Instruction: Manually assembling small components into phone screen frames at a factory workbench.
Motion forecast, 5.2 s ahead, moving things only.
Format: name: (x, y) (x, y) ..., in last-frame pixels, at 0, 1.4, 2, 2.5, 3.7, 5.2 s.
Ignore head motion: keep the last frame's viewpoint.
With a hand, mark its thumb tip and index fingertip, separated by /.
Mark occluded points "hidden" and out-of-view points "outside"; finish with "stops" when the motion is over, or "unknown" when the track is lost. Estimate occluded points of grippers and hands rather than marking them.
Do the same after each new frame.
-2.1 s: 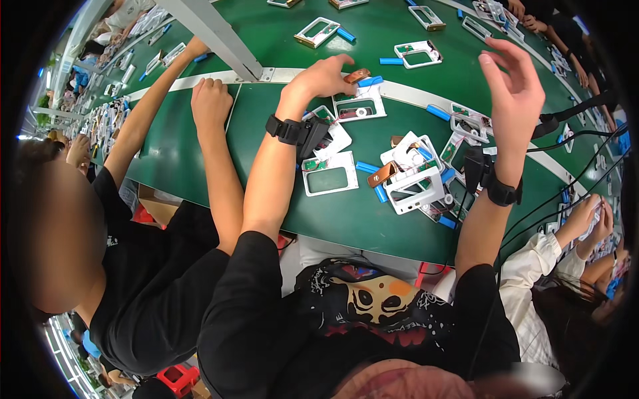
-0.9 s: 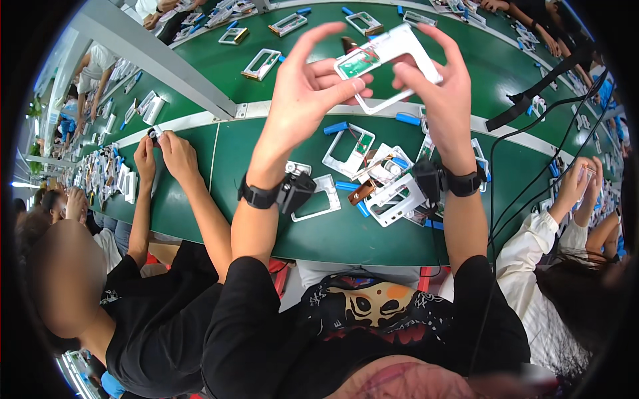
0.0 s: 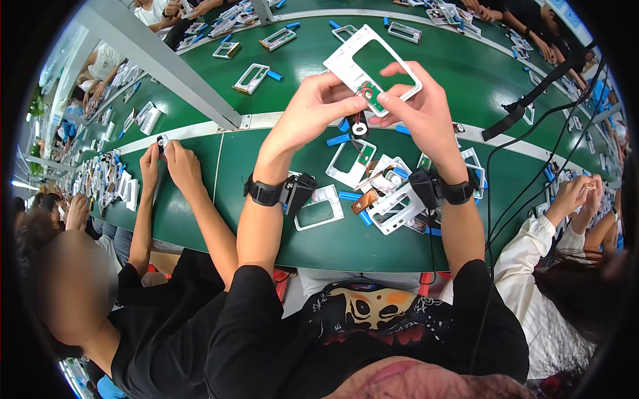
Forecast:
white plastic frame with wired battery and brown cap: (372, 70) (394, 64) (389, 78) (396, 87) (396, 89) (397, 94)
left hand: (367, 104)/(368, 80) (387, 109)/(376, 85) (372, 99)/(360, 94) (373, 104)/(373, 93) (357, 92)/(359, 79) (354, 89)/(351, 69)
right hand: (380, 99)/(388, 90) (396, 82)/(415, 55) (387, 95)/(397, 52) (393, 103)/(402, 59) (390, 105)/(404, 62) (392, 111)/(405, 68)

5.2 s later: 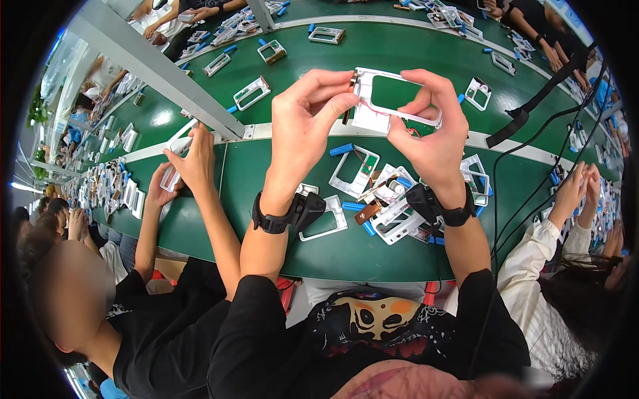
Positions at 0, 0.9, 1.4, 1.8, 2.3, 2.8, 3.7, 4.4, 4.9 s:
white plastic frame with wired battery and brown cap: (396, 102) (411, 113) (408, 107) (407, 108) (429, 108) (430, 125) (323, 81) (255, 93) (255, 93)
left hand: (352, 97)/(349, 76) (345, 88)/(342, 80) (364, 98)/(347, 68) (360, 98)/(346, 68) (363, 101)/(353, 69) (363, 98)/(355, 76) (298, 84)/(302, 84) (285, 90)/(271, 80) (346, 173)/(364, 140)
right hand: (391, 118)/(403, 74) (384, 119)/(392, 73) (386, 115)/(400, 69) (379, 114)/(399, 66) (384, 113)/(406, 68) (382, 105)/(398, 69) (467, 69)/(482, 51) (470, 74)/(479, 60) (432, 79)/(432, 64)

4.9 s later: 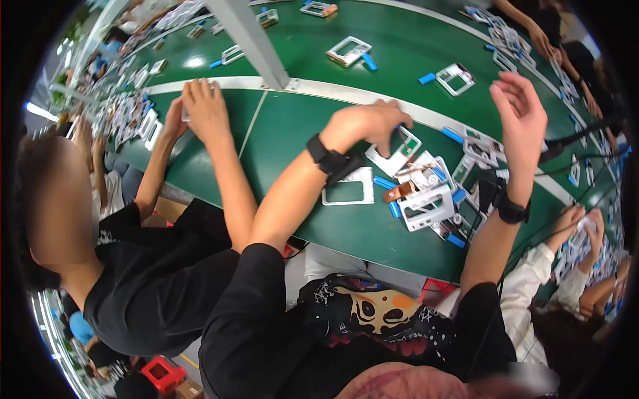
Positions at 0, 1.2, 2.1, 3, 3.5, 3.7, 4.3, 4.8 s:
white plastic frame with wired battery and brown cap: (393, 150) (474, 73) (503, 65) (524, 86) (531, 93) (520, 91) (518, 93) (530, 85)
left hand: (383, 152)/(408, 126) (413, 93)/(417, 65) (435, 69)/(427, 50) (435, 87)/(426, 75) (435, 94)/(420, 83) (442, 94)/(430, 77) (445, 81)/(439, 50) (433, 89)/(428, 80)
right hand: (495, 88)/(498, 75) (449, 93)/(444, 73) (444, 92)/(458, 75) (460, 92)/(497, 56) (463, 99)/(506, 60) (464, 100)/(506, 63) (474, 109)/(513, 74) (472, 106)/(507, 75)

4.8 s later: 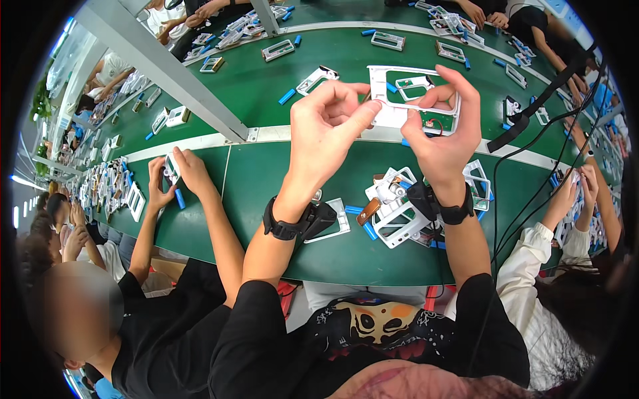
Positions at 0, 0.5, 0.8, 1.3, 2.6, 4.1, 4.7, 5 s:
white plastic frame with wired battery and brown cap: (414, 100) (420, 101) (404, 108) (404, 112) (385, 104) (333, 119) stops
white plastic frame with wired battery and brown cap: (327, 221) (327, 221) (327, 221) (327, 221) (327, 221) (327, 221) (301, 154) (332, 99)
left hand: (368, 109)/(361, 101) (370, 110)/(376, 80) (361, 99)/(362, 74) (357, 94)/(353, 80) (355, 95)/(355, 94) (317, 116)/(308, 96) (312, 154)/(302, 142) (335, 86)/(334, 91)
right hand: (413, 112)/(437, 68) (416, 112)/(441, 69) (403, 117)/(425, 71) (396, 121)/(423, 75) (392, 107)/(409, 62) (460, 82)/(462, 66) (422, 85)/(423, 74) (359, 117)/(364, 91)

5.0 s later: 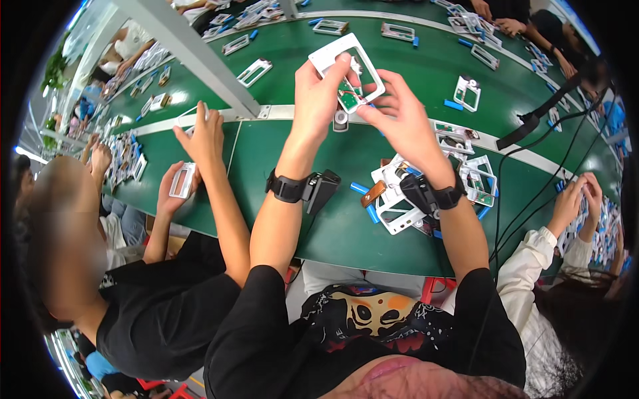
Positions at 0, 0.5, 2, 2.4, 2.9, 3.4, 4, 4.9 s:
white plastic frame with wired battery and brown cap: (346, 73) (410, 83) (415, 74) (413, 73) (426, 70) stops
left hand: (350, 65)/(350, 72) (413, 101)/(412, 97) (395, 84)/(393, 72) (392, 83)/(379, 52) (390, 78)/(385, 50) (388, 70)/(383, 44) (396, 75)/(384, 49) (380, 86)/(380, 52)
right hand: (371, 97)/(378, 73) (429, 76)/(430, 64) (415, 88)/(438, 52) (415, 90)/(437, 53) (412, 86)/(447, 52) (415, 85)/(451, 47) (408, 84)/(450, 51) (418, 87)/(449, 53)

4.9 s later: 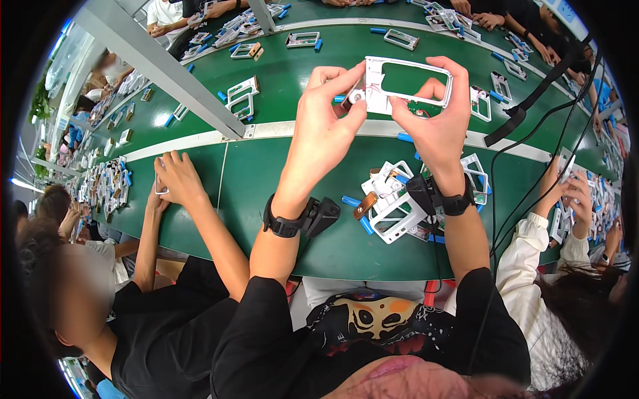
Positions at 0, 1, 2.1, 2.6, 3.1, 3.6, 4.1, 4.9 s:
white plastic frame with wired battery and brown cap: (406, 88) (402, 88) (400, 92) (380, 91) (341, 102) (341, 102) (341, 102) hidden
white plastic frame with wired battery and circuit board: (388, 182) (388, 182) (388, 182) (388, 182) (388, 182) (394, 183) (395, 175) (362, 96)
left hand: (360, 101)/(357, 66) (357, 85)/(354, 62) (355, 83)/(354, 71) (356, 97)/(349, 96) (350, 100)/(336, 90) (391, 174)/(392, 156) (383, 161)/(387, 154) (349, 86)/(343, 76)
right hand: (398, 98)/(427, 60) (390, 103)/(420, 67) (403, 101)/(419, 60) (480, 85)/(486, 73) (447, 120)/(453, 105) (405, 146)/(407, 131) (411, 108)/(414, 88) (389, 109)/(398, 99)

